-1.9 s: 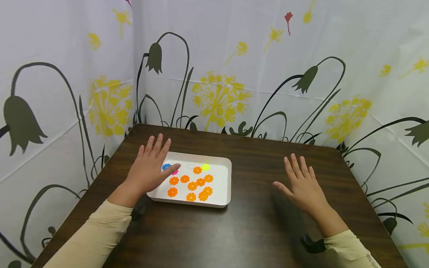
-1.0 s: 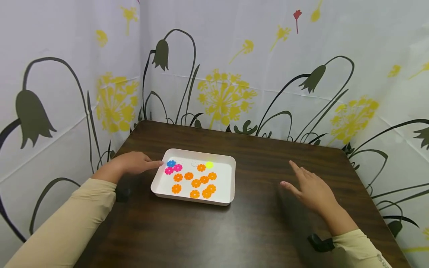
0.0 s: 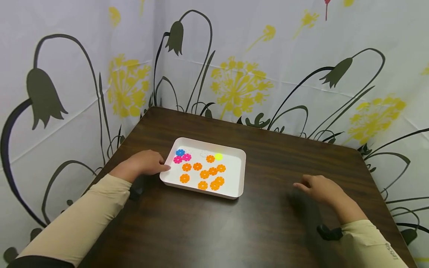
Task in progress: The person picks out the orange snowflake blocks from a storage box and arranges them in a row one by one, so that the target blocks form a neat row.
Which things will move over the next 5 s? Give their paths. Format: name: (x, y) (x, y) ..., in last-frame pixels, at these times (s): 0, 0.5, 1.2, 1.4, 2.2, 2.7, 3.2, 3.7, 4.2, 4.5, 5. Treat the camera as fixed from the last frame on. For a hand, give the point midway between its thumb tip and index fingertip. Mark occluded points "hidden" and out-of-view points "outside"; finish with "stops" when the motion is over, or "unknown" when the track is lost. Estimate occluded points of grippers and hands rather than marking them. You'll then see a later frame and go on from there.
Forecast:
orange snowflake block: (221, 168) (221, 168) (221, 168) (221, 168) (222, 171) (224, 165) (275, 164) (267, 181) (263, 178) stops
right hand: (288, 187) (261, 155) (218, 159) (219, 163) (211, 171) (215, 168) (265, 164) (259, 178) (254, 175) (249, 166) (211, 177)

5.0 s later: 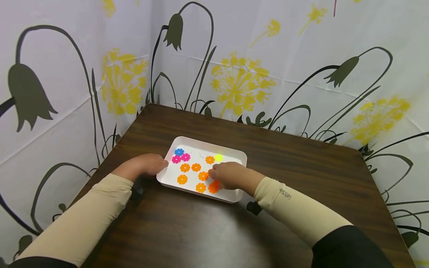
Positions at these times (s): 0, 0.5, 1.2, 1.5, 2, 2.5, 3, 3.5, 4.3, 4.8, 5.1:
orange snowflake block: (218, 184) (220, 182) (270, 166) (276, 184) stops
orange snowflake block: (213, 188) (213, 188) (213, 188) (213, 188) (213, 188) (214, 190) (233, 170) (286, 186) hidden hidden hidden
right hand: (209, 180) (210, 178) (260, 165) (267, 179) (235, 167) (206, 186) (223, 171) (273, 181) (228, 156) (199, 162) (202, 164)

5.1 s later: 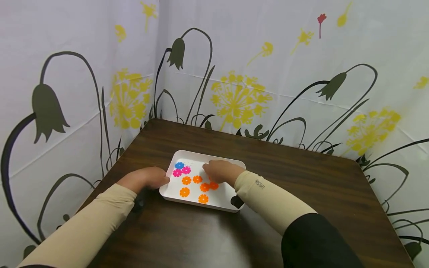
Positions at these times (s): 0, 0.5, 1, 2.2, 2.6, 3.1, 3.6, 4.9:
orange snowflake block: hidden hidden (234, 167) (296, 198) stops
orange snowflake block: (214, 185) (214, 185) (214, 185) (214, 185) (214, 185) (226, 196) (273, 178) hidden
right hand: (202, 175) (203, 178) (227, 168) (260, 176) (214, 189) (210, 191) (253, 174) (259, 165)

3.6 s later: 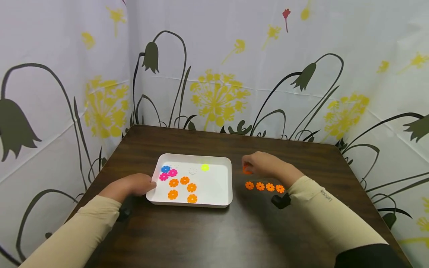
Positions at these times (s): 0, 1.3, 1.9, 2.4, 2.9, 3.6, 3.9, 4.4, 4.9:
orange snowflake block: (247, 170) hidden (290, 189) stops
orange snowflake block: (184, 180) (184, 180) (184, 180) (186, 181) (251, 158) (298, 187) stops
right hand: (237, 170) (242, 160) (176, 179) (175, 180) (239, 158) (286, 184) (285, 183) (225, 155) (179, 186)

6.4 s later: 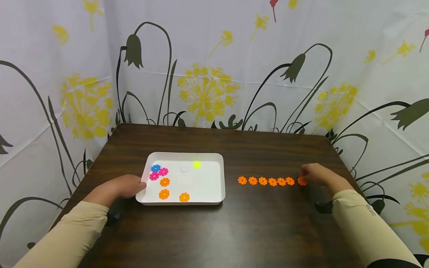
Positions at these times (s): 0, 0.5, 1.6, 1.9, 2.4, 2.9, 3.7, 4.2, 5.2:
orange snowflake block: (184, 197) (184, 197) (184, 197) (183, 197) (188, 195) (186, 195) (246, 192) stops
orange snowflake block: (165, 182) (165, 182) (165, 182) (165, 182) (165, 182) (165, 182) (165, 182) (165, 182) (174, 186)
right hand: (291, 178) (276, 164) (177, 195) (172, 196) (177, 191) (175, 192) (236, 188) (223, 177) (164, 186)

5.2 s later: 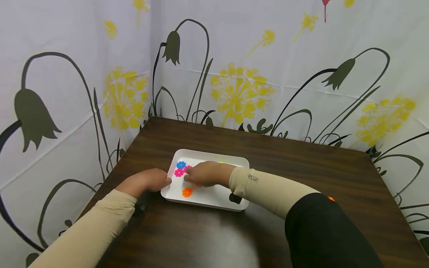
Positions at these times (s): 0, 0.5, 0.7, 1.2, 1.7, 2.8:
orange snowflake block: (198, 184) (263, 183) (283, 200) (283, 204) stops
orange snowflake block: (187, 192) (187, 192) (187, 192) (187, 192) (187, 192) (278, 184)
right hand: (188, 182) (253, 183) (271, 197) (258, 185) (192, 178) (267, 183)

